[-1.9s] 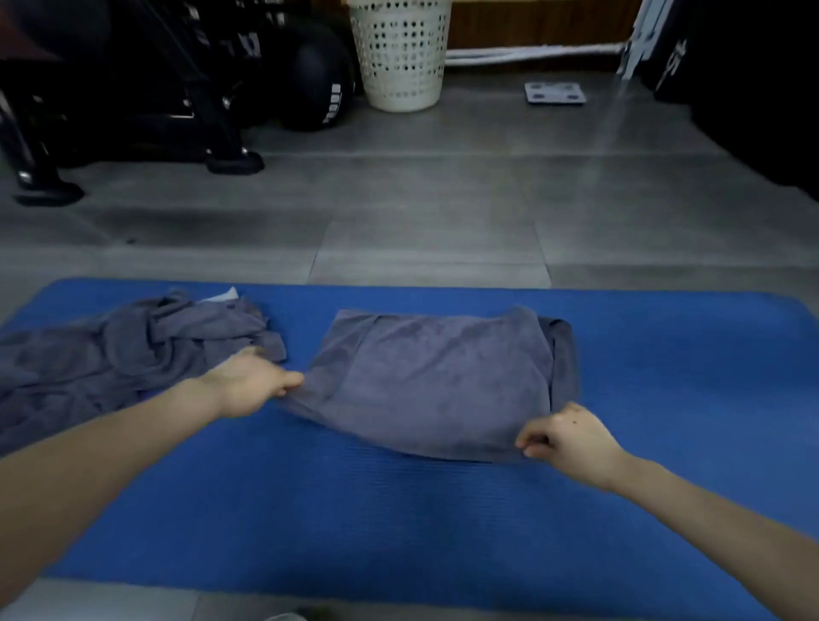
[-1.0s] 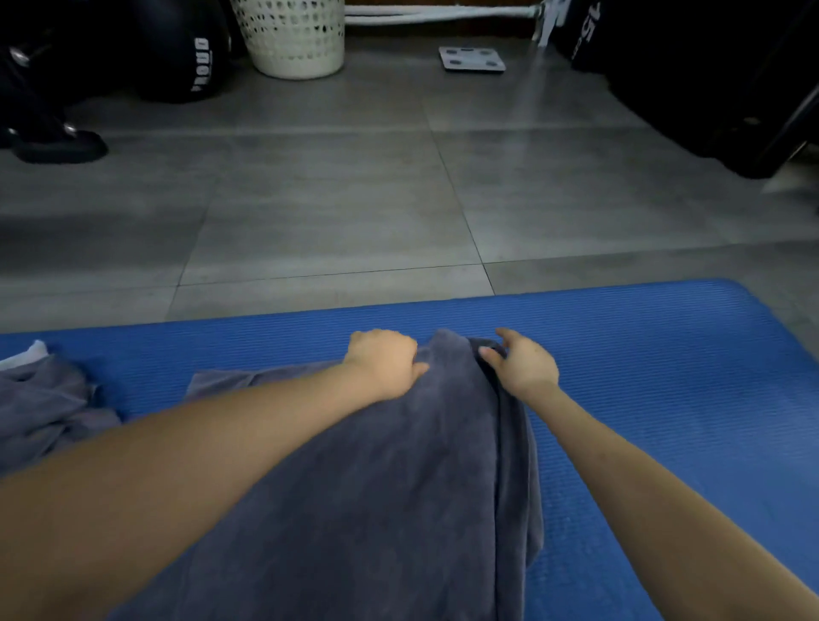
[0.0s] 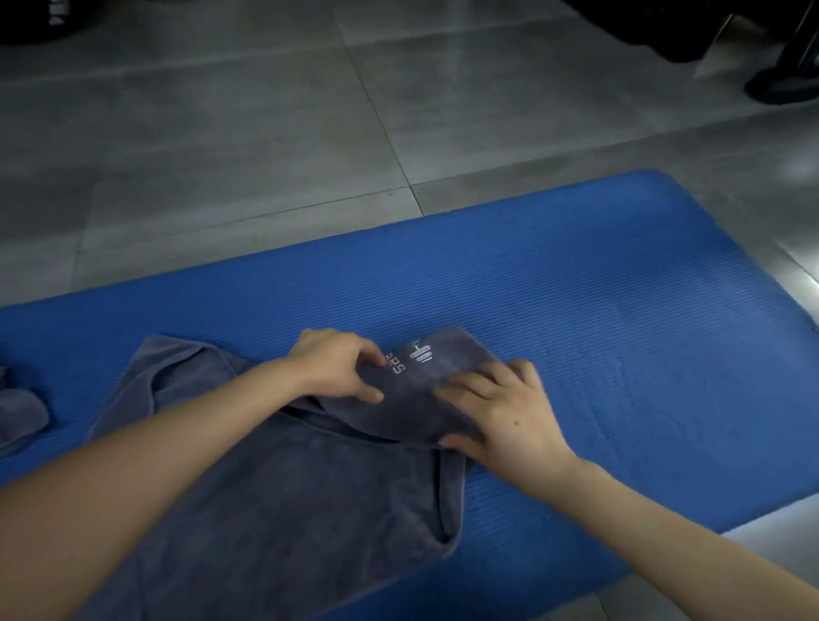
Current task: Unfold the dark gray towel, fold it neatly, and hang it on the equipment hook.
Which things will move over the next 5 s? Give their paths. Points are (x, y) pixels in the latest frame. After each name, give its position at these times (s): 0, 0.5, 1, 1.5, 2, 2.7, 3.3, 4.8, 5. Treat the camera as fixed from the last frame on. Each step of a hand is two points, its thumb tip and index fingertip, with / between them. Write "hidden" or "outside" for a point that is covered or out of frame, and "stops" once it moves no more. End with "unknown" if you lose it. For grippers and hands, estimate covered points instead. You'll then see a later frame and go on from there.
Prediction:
dark gray towel with white logo: (301, 493) (293, 500) (342, 521) (402, 447) (415, 445) (404, 497) (428, 419) (448, 402) (431, 414)
left hand: (387, 391)/(387, 355) (369, 331)/(353, 330) (564, 197)/(544, 179) (463, 285)/(444, 285) (490, 353)/(482, 346) (511, 450)/(516, 440) (432, 308)/(420, 338) (587, 499)/(607, 477) (521, 530)/(540, 511)
right hand: (445, 436)/(448, 396) (470, 334)/(465, 347) (534, 232)/(544, 221) (644, 369)/(650, 373) (614, 372)/(610, 369) (553, 351)/(574, 358) (589, 149)/(596, 131) (766, 354)/(764, 347) (637, 434)/(646, 421)

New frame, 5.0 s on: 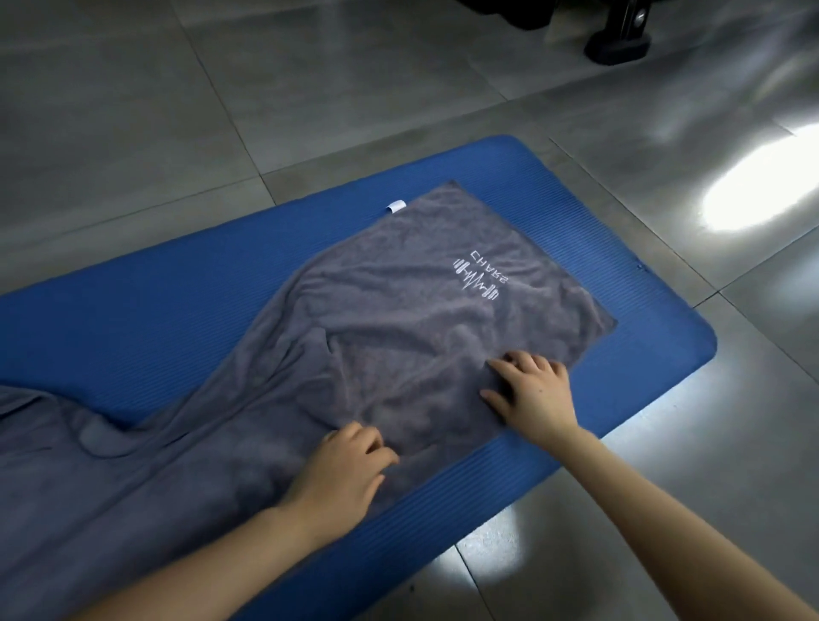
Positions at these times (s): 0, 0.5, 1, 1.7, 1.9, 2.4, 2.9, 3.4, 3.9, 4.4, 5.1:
dark gray towel with white logo: (288, 410) (275, 467) (259, 466) (221, 418) (184, 438) (199, 428) (144, 469) (249, 435) (328, 373) (328, 363) (332, 355)
left hand: (376, 505)/(391, 483) (96, 504)/(94, 512) outside outside outside outside (72, 594)/(105, 558) (198, 428)/(223, 399) (317, 245)/(309, 252) (302, 270)/(299, 274) (433, 338)/(423, 323)
right hand: (490, 389)/(501, 375) (509, 398)/(509, 400) (299, 347)/(272, 332) (277, 264)/(273, 233) (207, 357)/(213, 340) (232, 600)/(195, 591) (207, 567)/(234, 556) (433, 333)/(438, 328) (480, 218)/(485, 210) (484, 197)/(489, 204) (599, 296)/(615, 293)

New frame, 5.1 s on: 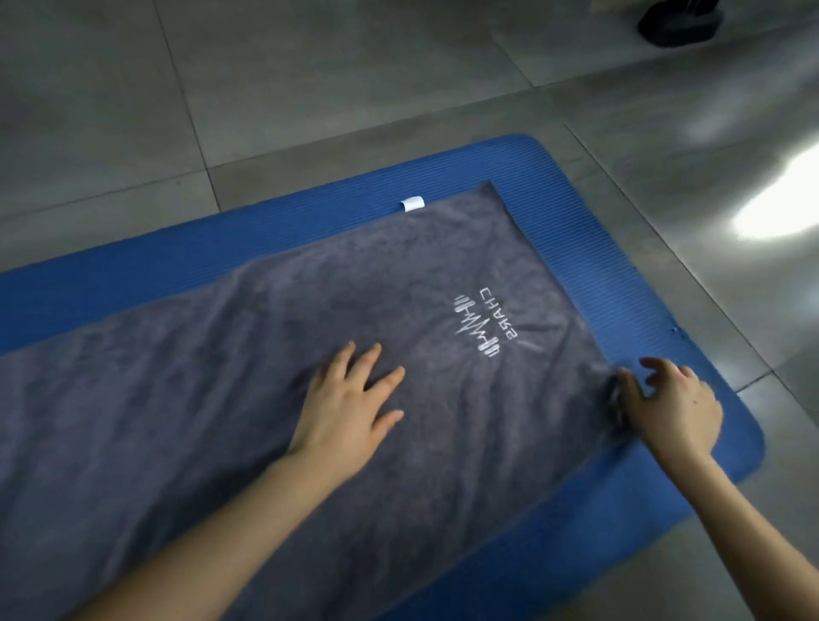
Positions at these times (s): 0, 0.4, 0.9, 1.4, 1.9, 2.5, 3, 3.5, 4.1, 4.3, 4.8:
dark gray towel with white logo: (262, 429) (275, 431) (228, 470) (33, 575) (61, 568) (76, 555) (68, 565) outside outside outside outside
left hand: (393, 421)/(387, 391) (457, 483)/(459, 412) (397, 498)/(403, 436) (148, 535)/(157, 527) (166, 576)/(173, 563) (205, 579)/(196, 570) (197, 585)/(183, 577) outside unknown
right hand: (622, 373)/(643, 367) (645, 402)/(643, 422) (649, 424)/(650, 436) (253, 613)/(246, 599) (149, 394)/(174, 380) (226, 350)/(197, 324) (211, 316)/(223, 309) (12, 240)/(53, 229) outside outside outside

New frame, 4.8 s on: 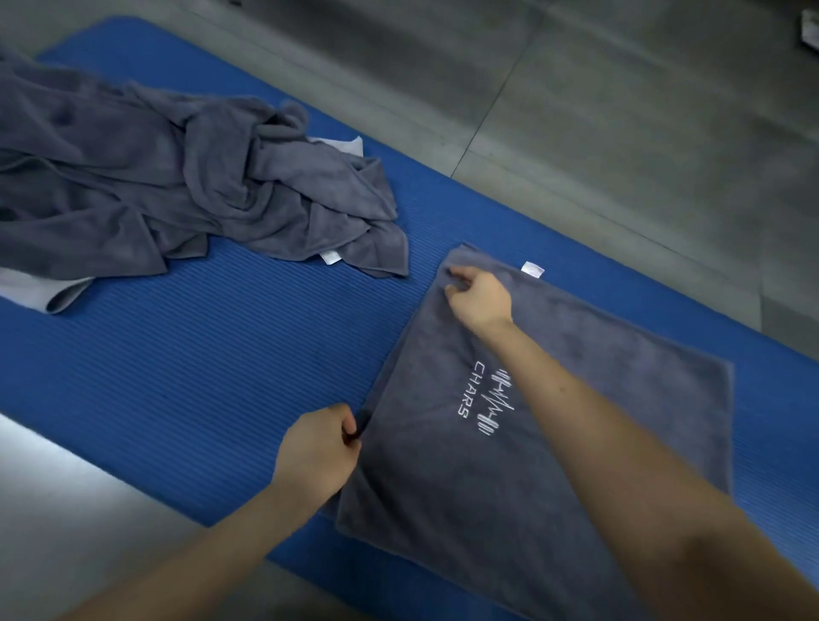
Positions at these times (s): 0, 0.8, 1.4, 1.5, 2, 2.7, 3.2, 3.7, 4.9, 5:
dark gray towel with white logo: (525, 435) (519, 439) (532, 436) (525, 436) (479, 419) (483, 419) (469, 413) (479, 412) (545, 461) (533, 494)
left hand: (358, 427)/(356, 427) (520, 334)/(521, 303) (457, 363)/(468, 348) (440, 373)/(460, 370) (394, 408)/(407, 408) (427, 468)/(422, 448) (373, 455)/(356, 422) (367, 435)/(366, 402) (417, 510)/(442, 512) (432, 507)/(450, 515)
right hand: (454, 285)/(448, 273) (665, 525)/(672, 504) (686, 532)/(697, 524) (632, 482)/(644, 471) (491, 406)/(485, 403) (535, 297)/(528, 304) (511, 322)/(520, 317) (609, 388)/(628, 361) outside/(668, 614) outside

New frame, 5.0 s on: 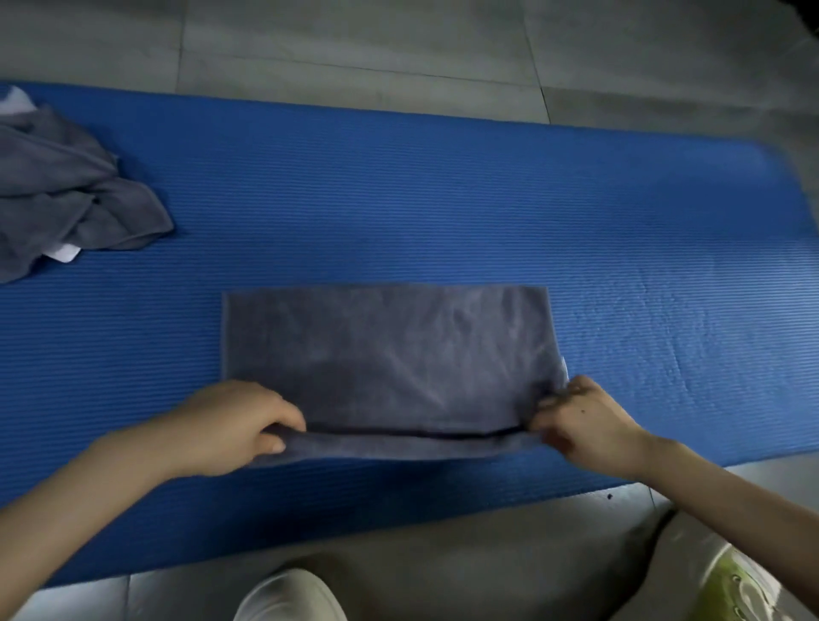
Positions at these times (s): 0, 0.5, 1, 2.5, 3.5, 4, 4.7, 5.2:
dark gray towel with white logo: (390, 369) (394, 336) (396, 336) (377, 267) (367, 245) (810, 275) hidden hidden
left hand: (292, 434)/(316, 429) (280, 278)/(298, 273) (263, 283)/(270, 279) (382, 183)/(360, 148) (350, 270)/(316, 210) (796, 254)/(632, 258) unknown
right hand: (549, 438)/(541, 438) (533, 306)/(525, 305) (536, 295)/(539, 286) (437, 215)/(449, 222) (390, 256)/(384, 183) outside/(773, 194) unknown

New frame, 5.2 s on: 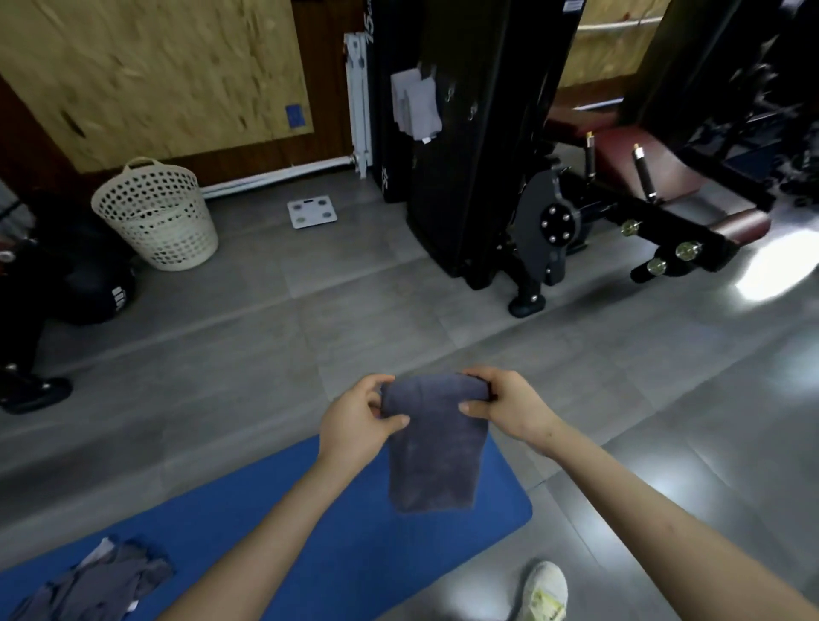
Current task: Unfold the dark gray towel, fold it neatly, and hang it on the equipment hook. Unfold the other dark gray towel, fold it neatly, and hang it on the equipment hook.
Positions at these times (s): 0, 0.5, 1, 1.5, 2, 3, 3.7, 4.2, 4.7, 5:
dark gray towel with white logo: (435, 435) (558, 304) (537, 166) (465, 118) (435, 111) (438, 116) stops
left hand: (406, 421)/(393, 382) (541, 281)/(529, 252) (525, 148)/(503, 138) (454, 92)/(442, 84) (423, 94)/(418, 93) (435, 91)/(438, 97) (445, 107)/(447, 112) (443, 107)/(446, 110) (430, 87)/(429, 98) (413, 74)/(411, 83)
right hand: (462, 406)/(454, 380) (580, 264)/(561, 243) (545, 140)/(552, 124) (470, 96)/(467, 88) (440, 90)/(435, 87) (447, 101)/(446, 101) (447, 103)/(450, 107) (443, 106)/(446, 100) (440, 88)/(439, 99) (428, 95)/(430, 99)

